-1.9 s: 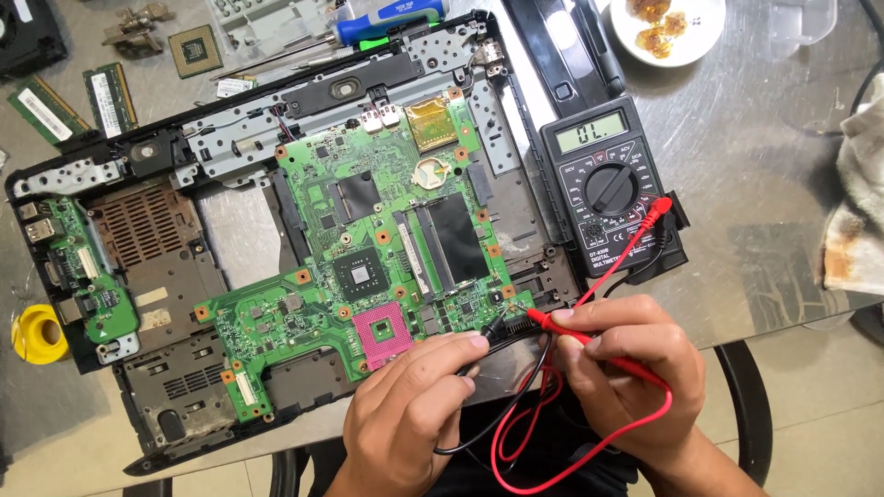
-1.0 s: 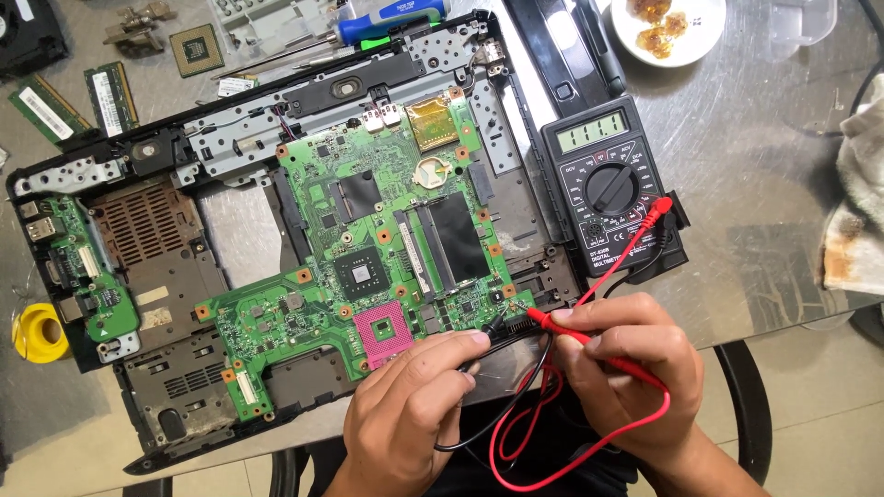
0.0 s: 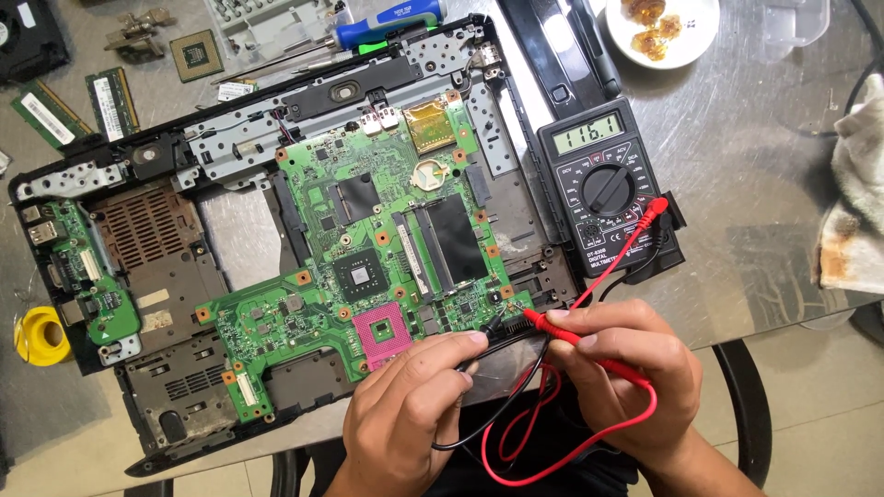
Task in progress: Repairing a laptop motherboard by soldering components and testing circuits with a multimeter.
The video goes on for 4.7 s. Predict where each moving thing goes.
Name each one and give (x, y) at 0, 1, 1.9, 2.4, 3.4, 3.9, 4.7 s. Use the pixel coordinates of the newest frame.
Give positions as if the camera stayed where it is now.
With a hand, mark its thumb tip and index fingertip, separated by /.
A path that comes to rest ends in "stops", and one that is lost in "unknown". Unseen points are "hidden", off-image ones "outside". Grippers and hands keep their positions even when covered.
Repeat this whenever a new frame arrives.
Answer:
right hand: (558, 346)/(593, 346) (558, 348)/(607, 342) (550, 358)/(594, 354) (546, 363)/(585, 356) stops

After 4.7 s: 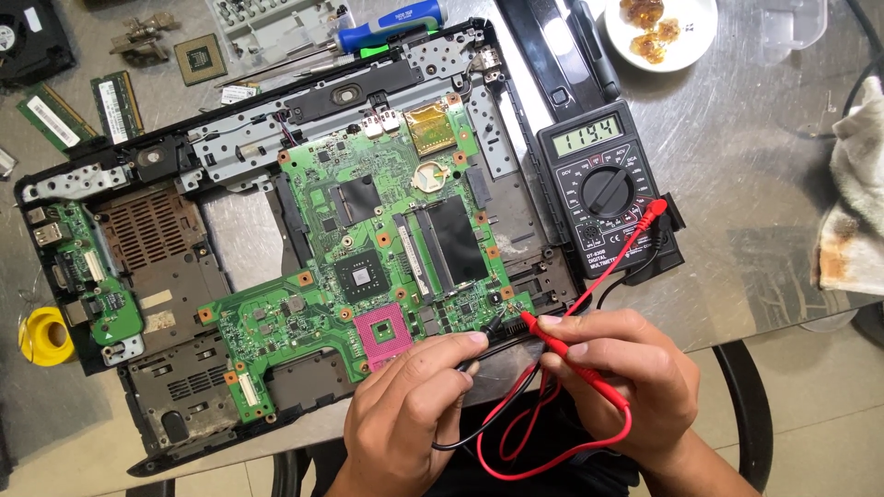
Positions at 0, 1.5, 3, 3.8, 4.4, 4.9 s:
red multimeter probe: (566, 352) (553, 286) (528, 287) stops
black multimeter probe: (478, 345) (443, 281) (445, 272) stops
left hand: (471, 382)/(462, 378) (439, 309)/(438, 300) stops
right hand: (544, 363)/(582, 355) (552, 293)/(563, 290) (540, 313)/(539, 306) stops

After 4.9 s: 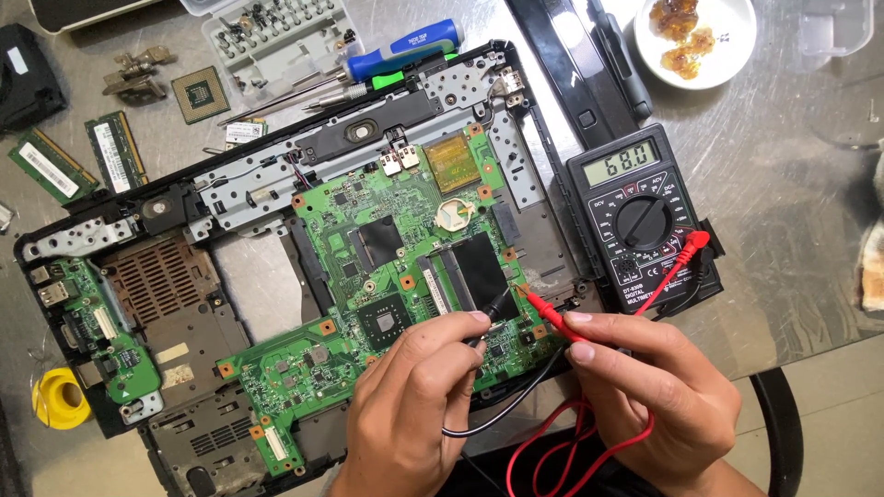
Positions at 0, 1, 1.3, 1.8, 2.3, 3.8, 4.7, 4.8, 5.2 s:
red multimeter probe: (566, 329) (569, 329) (594, 345) stops
black multimeter probe: (481, 324) (482, 325) (489, 340) stops
right hand: (573, 358)/(580, 349) (582, 351)/(580, 350) (606, 349)/(623, 352) (600, 351)/(620, 354) (600, 353)/(617, 352) stops

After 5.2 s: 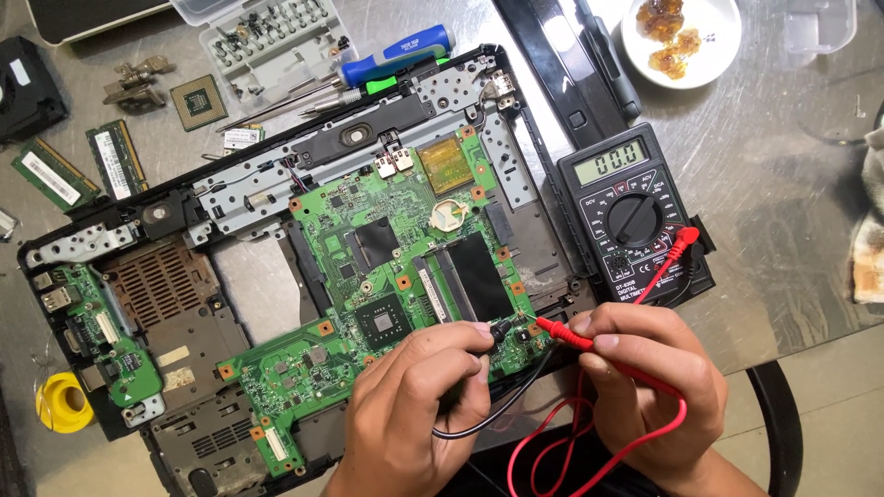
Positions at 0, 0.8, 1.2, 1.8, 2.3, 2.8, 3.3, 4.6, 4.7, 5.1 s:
right hand: (593, 355)/(612, 348) (590, 355)/(609, 346) (583, 369)/(601, 359) (593, 370)/(585, 345) (591, 371)/(586, 351) (591, 369)/(588, 351) (592, 368)/(588, 349) (578, 377)/(576, 354) stops

